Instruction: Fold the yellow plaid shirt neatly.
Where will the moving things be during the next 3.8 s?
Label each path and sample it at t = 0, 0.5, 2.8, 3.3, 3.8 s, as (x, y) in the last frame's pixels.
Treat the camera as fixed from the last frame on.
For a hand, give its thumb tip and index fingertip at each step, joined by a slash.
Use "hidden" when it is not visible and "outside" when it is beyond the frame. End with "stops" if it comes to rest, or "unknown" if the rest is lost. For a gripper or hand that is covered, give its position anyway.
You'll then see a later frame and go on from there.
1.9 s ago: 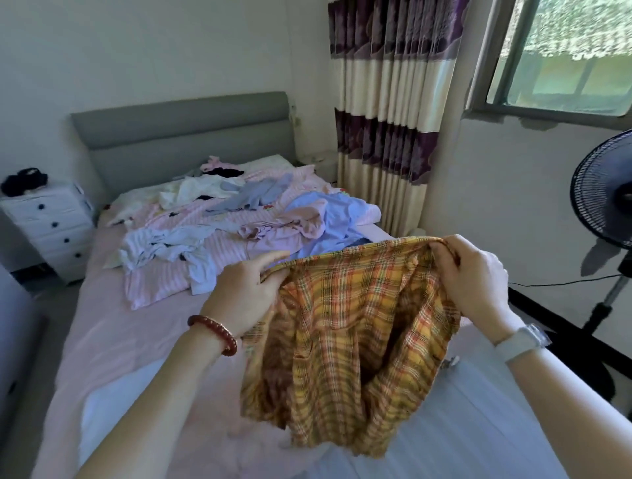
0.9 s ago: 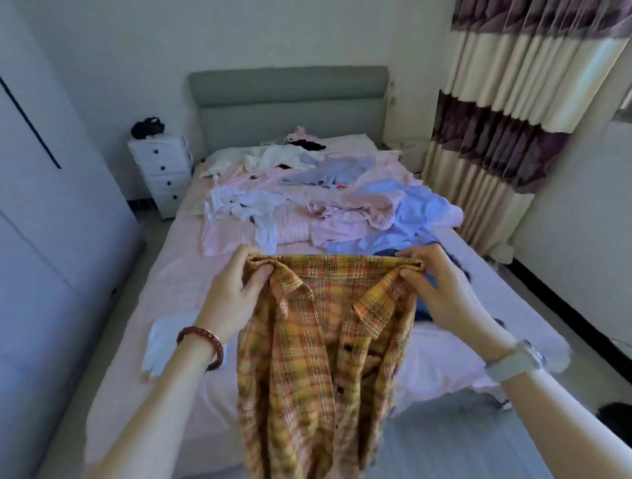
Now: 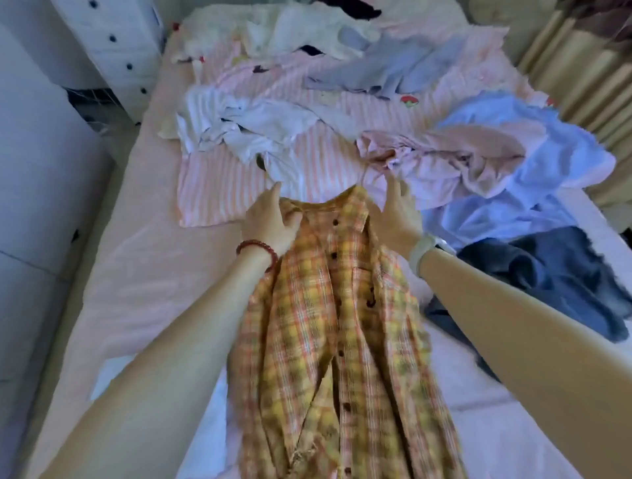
yellow plaid shirt: (338, 346) (333, 351) (338, 391) (329, 403) (329, 381)
left hand: (297, 209)/(279, 186) (322, 423)/(310, 407) outside outside (273, 474)/(269, 440)
right hand: (368, 194)/(386, 169) (360, 432)/(352, 413) outside outside outside/(358, 444)

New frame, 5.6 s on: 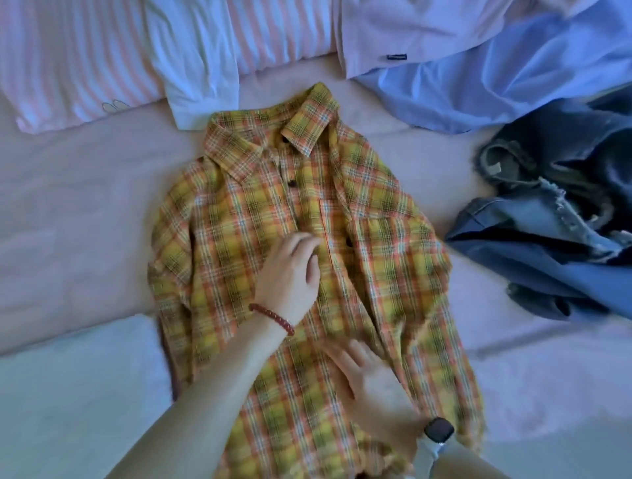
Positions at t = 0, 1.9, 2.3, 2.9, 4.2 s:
yellow plaid shirt: (316, 306) (319, 316) (324, 329) (321, 329) (360, 324)
left hand: (312, 250)/(317, 235) (351, 437)/(351, 465) unknown
right hand: (336, 363)/(321, 333) (412, 447)/(400, 445) (435, 467)/(431, 460) (371, 460)/(360, 464) outside

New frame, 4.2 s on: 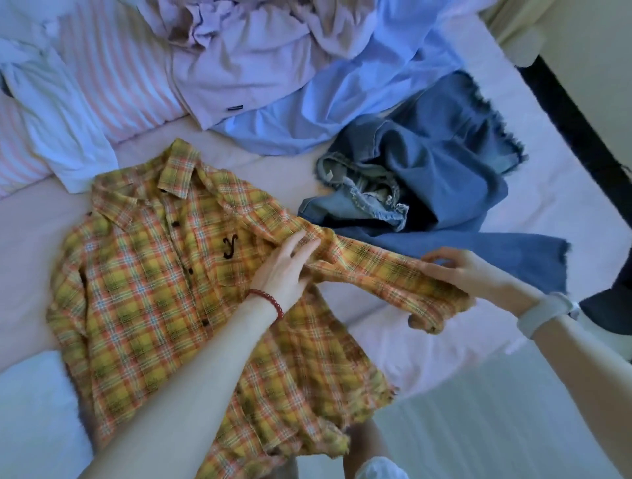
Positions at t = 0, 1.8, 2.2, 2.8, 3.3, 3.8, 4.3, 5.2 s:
yellow plaid shirt: (202, 316) (316, 254) (200, 319) (211, 329) (203, 323) (190, 326) (215, 319) (149, 354)
left hand: (304, 272)/(317, 237) (273, 192)/(287, 194) (66, 339)/(79, 339) (56, 358)/(52, 357) (72, 357)/(74, 360) (67, 387)/(48, 415) (111, 418)/(100, 440) outside
right hand: (415, 267)/(415, 266) (421, 98)/(402, 84) (151, 346)/(137, 318) (146, 354)/(137, 326) (131, 401)/(144, 380) (157, 411)/(150, 378) (154, 409)/(149, 375) outside/(11, 470)

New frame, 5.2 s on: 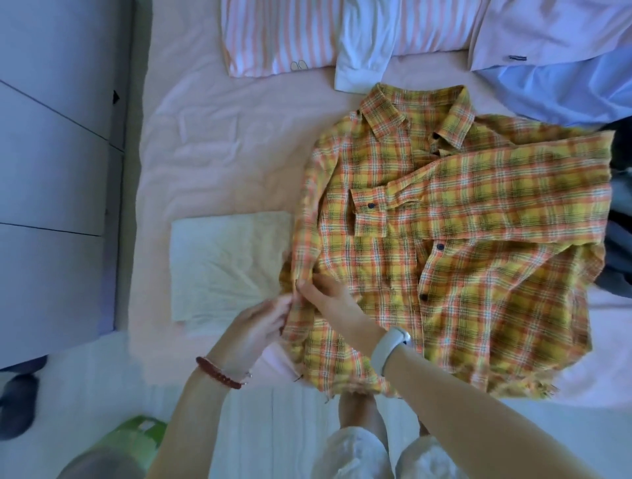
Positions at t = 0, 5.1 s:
left hand: (289, 299)/(305, 294) (430, 300)/(406, 280)
right hand: (295, 281)/(292, 286) (568, 351)/(584, 346)

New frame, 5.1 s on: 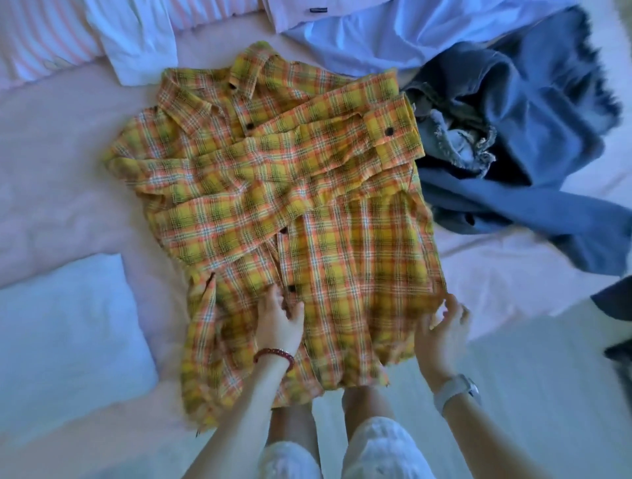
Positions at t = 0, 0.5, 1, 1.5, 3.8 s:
yellow plaid shirt: (301, 237) (308, 238) (310, 247) (307, 246) (314, 297)
right hand: (428, 306)/(444, 294) (469, 303)/(464, 302) (477, 326)/(476, 331) (447, 332)/(445, 291) (370, 218)/(359, 203)

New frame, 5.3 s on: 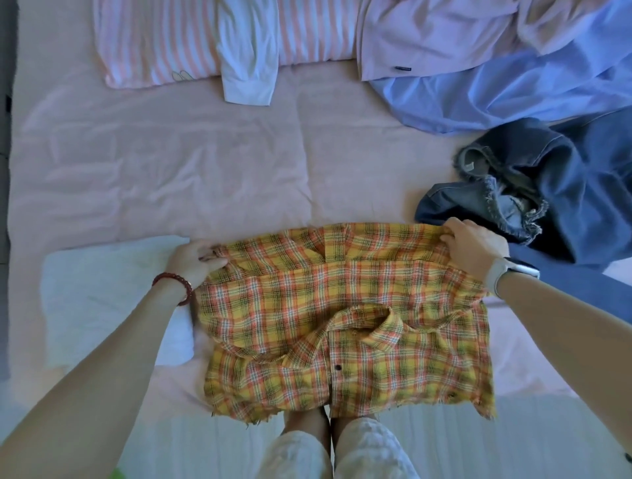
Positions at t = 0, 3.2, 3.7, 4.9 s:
yellow plaid shirt: (346, 316) (323, 262) (314, 266) (367, 259)
left hand: (225, 259)/(216, 243) (205, 210)/(195, 190) (371, 328)/(376, 293) (438, 203)/(432, 209)
right hand: (444, 229)/(446, 226) (404, 246)/(405, 229) (477, 244)/(473, 248) (520, 250)/(522, 256)

